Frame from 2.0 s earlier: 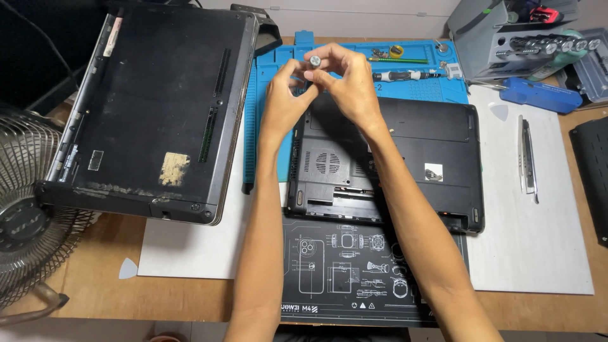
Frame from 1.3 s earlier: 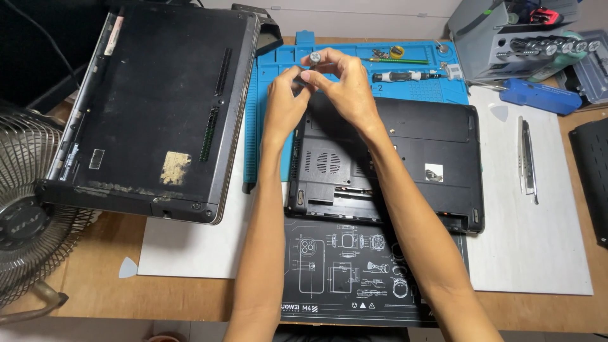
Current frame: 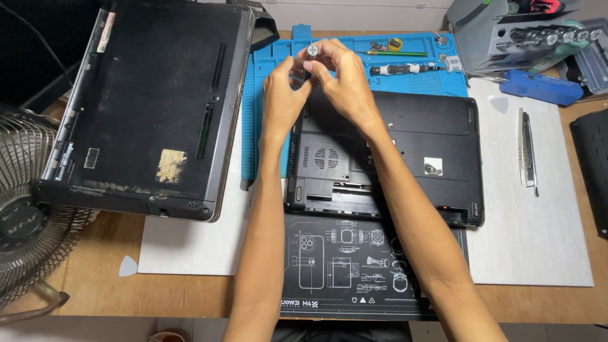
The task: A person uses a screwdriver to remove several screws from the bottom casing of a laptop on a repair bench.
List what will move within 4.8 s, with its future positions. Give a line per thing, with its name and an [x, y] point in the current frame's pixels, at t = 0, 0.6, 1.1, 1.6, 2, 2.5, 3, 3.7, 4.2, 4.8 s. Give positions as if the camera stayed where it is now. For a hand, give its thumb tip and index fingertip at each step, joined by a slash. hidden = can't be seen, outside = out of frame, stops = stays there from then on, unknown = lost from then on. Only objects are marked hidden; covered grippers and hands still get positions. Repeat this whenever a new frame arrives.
dark precision screwdriver with silver cap: [311, 60] [327, 49] [335, 47] [395, 68] [407, 105] [415, 107] stops
left hand: [316, 76]/[308, 72] [314, 81]/[315, 83] [320, 78]/[319, 82] [351, 90]/[349, 69] [339, 95]/[335, 86] [339, 104]/[336, 89] [339, 102]/[336, 91] [337, 103]/[335, 90] [327, 92]/[333, 86] [280, 79]/[301, 68]
right hand: [309, 63]/[300, 61] [327, 40]/[323, 37] [329, 40]/[333, 38] [382, 79]/[427, 39] [398, 115]/[432, 91] [411, 111]/[441, 86] [414, 113]/[440, 87] [413, 111]/[441, 86] [400, 113]/[431, 88] [412, 114]/[434, 86]

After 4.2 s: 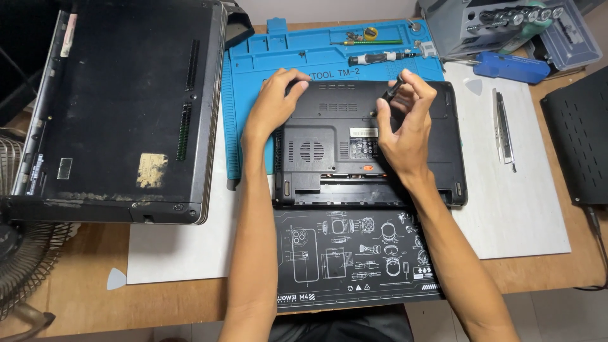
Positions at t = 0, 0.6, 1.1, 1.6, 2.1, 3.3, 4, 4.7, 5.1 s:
left hand: [306, 85]/[312, 79] [258, 74]/[278, 63] [262, 75]/[281, 64] [265, 75]/[282, 66] [274, 76]/[286, 68] [285, 79]/[293, 69] stops

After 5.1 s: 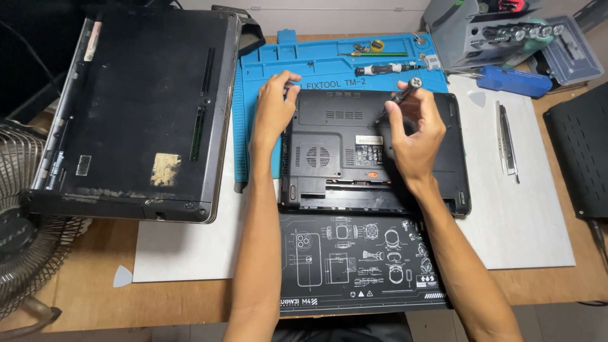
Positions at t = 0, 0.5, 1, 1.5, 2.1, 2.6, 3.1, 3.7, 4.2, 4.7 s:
dark precision screwdriver with silver cap: [399, 98] [335, 53] [331, 50] [357, 71] [360, 75] [368, 69] [363, 74] stops
left hand: [296, 87]/[301, 80] [300, 89]/[300, 82] [303, 90]/[302, 82] [334, 101]/[330, 86] [333, 99]/[332, 97] [328, 93]/[326, 90] [330, 93]/[334, 81] stops
right hand: [390, 102]/[402, 85] [325, 61]/[332, 54] [325, 54]/[331, 47] [353, 75]/[358, 63] [353, 79]/[360, 63] [363, 70]/[369, 57] [360, 74]/[365, 59] stops

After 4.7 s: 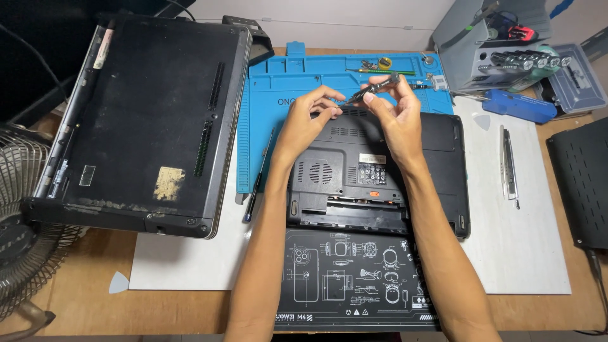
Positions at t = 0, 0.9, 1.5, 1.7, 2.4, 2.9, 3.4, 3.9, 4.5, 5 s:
dark precision screwdriver with silver cap: [371, 89] [369, 89] [311, 111] [309, 110] [301, 104] [304, 110] stops
left hand: [335, 110]/[346, 97] [338, 110]/[343, 86] [298, 76]/[306, 74] [299, 77]/[306, 76] [302, 84]/[309, 83] [306, 87]/[309, 84] [301, 85]/[307, 82] [295, 78]/[305, 80] stops
right hand: [366, 94]/[372, 79] [366, 92]/[371, 74] [311, 119]/[325, 98] [309, 119]/[318, 100] [295, 109]/[304, 103] [305, 115]/[308, 107] [298, 122]/[312, 101] [296, 123]/[308, 104] [302, 120]/[305, 98] [301, 121]/[305, 101]

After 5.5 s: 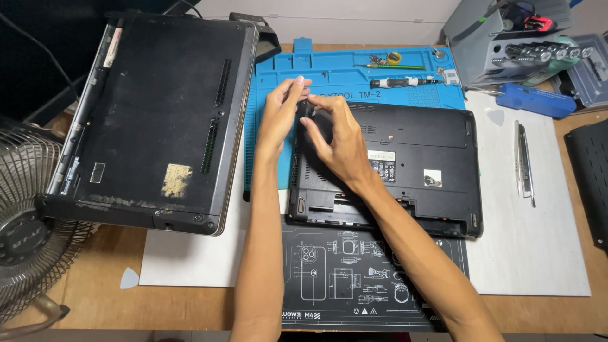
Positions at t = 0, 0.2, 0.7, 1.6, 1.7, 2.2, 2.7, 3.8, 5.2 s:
dark precision screwdriver with silver cap: [309, 109] [310, 110] [311, 107] [309, 107] [309, 111] [306, 110] [311, 107] [341, 67] [369, 77]
left hand: [303, 76]/[313, 79] [304, 75]/[313, 78] [304, 76]/[313, 79] [299, 72]/[313, 79] [297, 71]/[312, 80] [297, 71]/[312, 80] [299, 71]/[313, 80] [305, 79]/[317, 87] [349, 130]/[345, 134]
right hand: [303, 121]/[311, 102] [307, 120]/[314, 103] [309, 116]/[309, 97] [309, 119]/[310, 97] [307, 122]/[312, 102] [301, 124]/[310, 104] [304, 117]/[313, 99] [336, 73]/[337, 66] [362, 81]/[373, 78]

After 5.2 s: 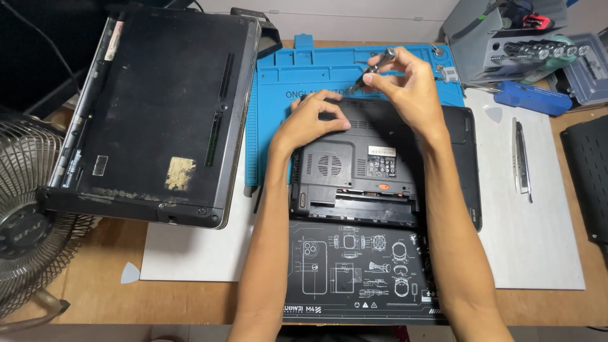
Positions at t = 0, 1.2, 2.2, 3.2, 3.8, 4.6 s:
dark precision screwdriver with silver cap: [371, 71] [337, 58] [346, 51] [357, 71] [367, 72] [371, 67]
left hand: [351, 125]/[347, 129] [330, 97]/[333, 96] [319, 94]/[322, 92] [335, 101]/[336, 92] [333, 92]/[331, 94] [330, 84]/[323, 90]
right hand: [365, 76]/[376, 73] [330, 64]/[335, 59] [338, 58]/[344, 50] [349, 71]/[357, 66] [361, 74]/[367, 68] [365, 67]/[373, 61]

